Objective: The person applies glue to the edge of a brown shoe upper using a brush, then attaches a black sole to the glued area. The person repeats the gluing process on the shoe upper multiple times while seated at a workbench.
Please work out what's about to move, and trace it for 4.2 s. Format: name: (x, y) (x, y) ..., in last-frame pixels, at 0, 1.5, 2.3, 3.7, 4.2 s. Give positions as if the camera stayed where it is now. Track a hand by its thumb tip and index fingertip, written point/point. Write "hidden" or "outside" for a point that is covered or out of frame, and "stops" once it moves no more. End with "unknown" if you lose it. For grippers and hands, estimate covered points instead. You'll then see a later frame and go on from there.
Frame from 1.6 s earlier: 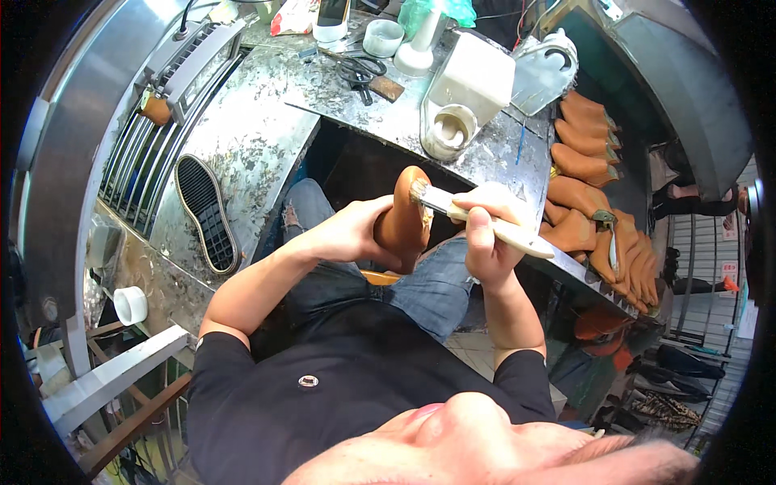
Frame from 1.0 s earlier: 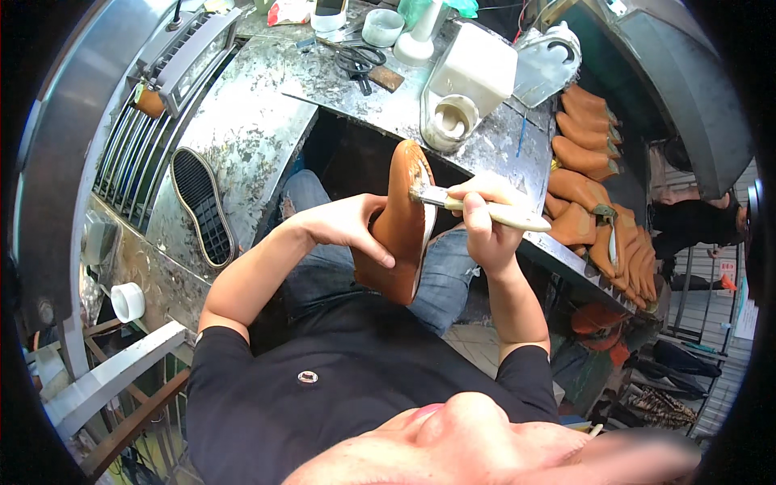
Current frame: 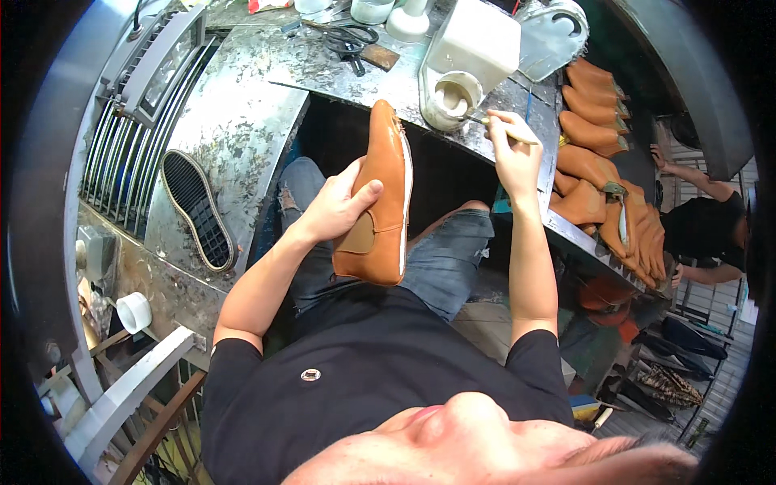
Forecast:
brown leather shoe upper: (380, 198) (380, 200) (381, 187) (360, 195) (326, 193)
glue brush with pale handle: (500, 127) (460, 176) (457, 209) (451, 209) (483, 112)
left hand: (383, 184)/(380, 157) (375, 159)/(395, 163) (364, 133)/(393, 147) (360, 137)/(404, 145) (360, 217)/(352, 171)
right hand: (494, 120)/(488, 118) (445, 166)/(435, 170) (439, 201)/(430, 205) (437, 206)/(418, 215) (482, 118)/(478, 112)

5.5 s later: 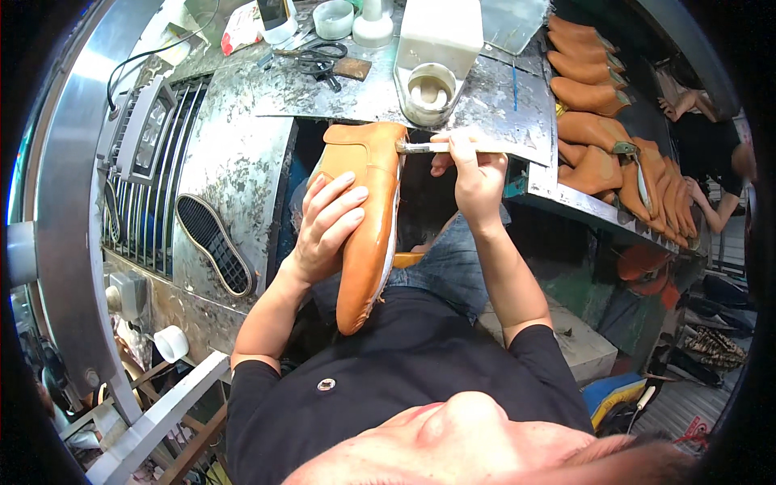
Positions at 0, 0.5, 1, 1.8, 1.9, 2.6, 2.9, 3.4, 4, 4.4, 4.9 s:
brown leather shoe upper: (366, 216) (364, 210) (364, 201) (362, 185) (363, 185) (363, 184) (354, 173) (376, 200) (372, 215) (367, 213) (367, 204)
glue brush with pale handle: (451, 147) (454, 168) (452, 183) (458, 200) (458, 200) (457, 224) (497, 155) (438, 97) (438, 132) (445, 163) (457, 102)
left hand: (377, 239)/(359, 213) (365, 219)/(358, 201) (362, 204)/(363, 181) (344, 195)/(361, 152) (343, 195)/(361, 152) (345, 192)/(355, 146) (371, 210)/(354, 149) (385, 204)/(372, 160) (369, 193)/(382, 170) (358, 179)/(382, 169) (356, 171)/(371, 161)
right hand: (455, 135)/(435, 140) (449, 156)/(430, 161) (451, 170)/(430, 174) (454, 190)/(432, 191) (454, 189)/(433, 191) (453, 215)/(432, 214) (508, 144)/(476, 143) (431, 85)/(410, 95) (421, 123)/(409, 131) (434, 149)/(423, 156) (459, 110)/(452, 101)

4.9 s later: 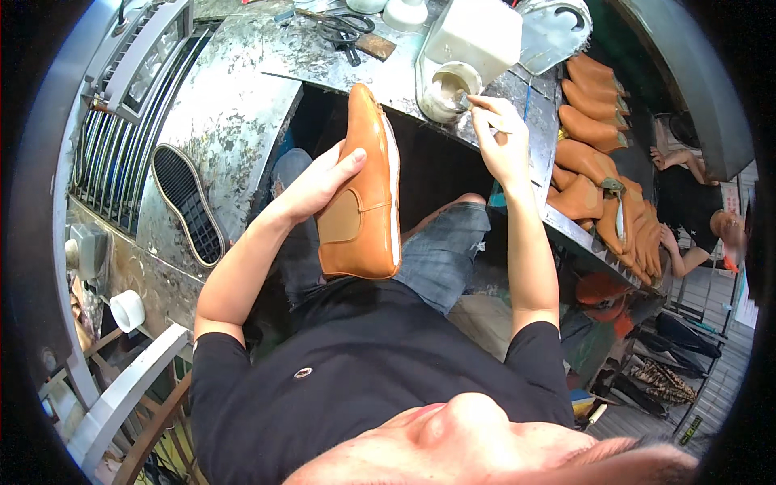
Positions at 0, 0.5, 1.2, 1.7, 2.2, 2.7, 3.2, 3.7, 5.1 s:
brown leather shoe upper: (366, 189) (365, 188) (371, 195) (365, 188) (365, 185) (358, 172) (347, 214) (360, 196) (366, 181)
glue brush with pale handle: (475, 107) (502, 123) (467, 124) (452, 168) (451, 186) (470, 206) (487, 190) (470, 174) (473, 180)
left hand: (365, 153)/(376, 145) (370, 148)/(379, 142) (376, 149)/(391, 144) (358, 127)/(387, 143) (357, 124)/(386, 137) (341, 115)/(368, 123) (341, 218)/(353, 186) (336, 197)/(375, 172) (350, 180)/(383, 158)
right hand: (476, 114)/(471, 104) (502, 117)/(494, 110) (458, 113)/(439, 117) (437, 155)/(422, 161) (435, 176)/(421, 182) (463, 196)/(443, 201) (504, 182)/(480, 180) (486, 166)/(456, 167) (481, 169)/(450, 167)

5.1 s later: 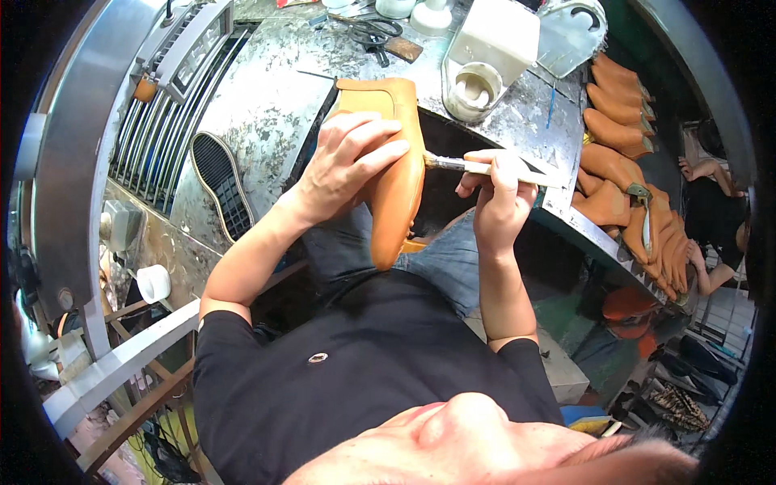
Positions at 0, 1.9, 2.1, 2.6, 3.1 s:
glue brush with pale handle: (491, 170) (496, 102) (495, 105) (530, 139) (492, 169)
left hand: (377, 168)/(406, 145) (373, 180)/(378, 110) (379, 186)/(394, 128) (383, 181)/(407, 147) (375, 178)/(410, 145)
right hand: (498, 158)/(469, 157) (501, 112)/(499, 100) (495, 113)/(493, 102) (535, 134)/(519, 132) (494, 154)/(472, 160)

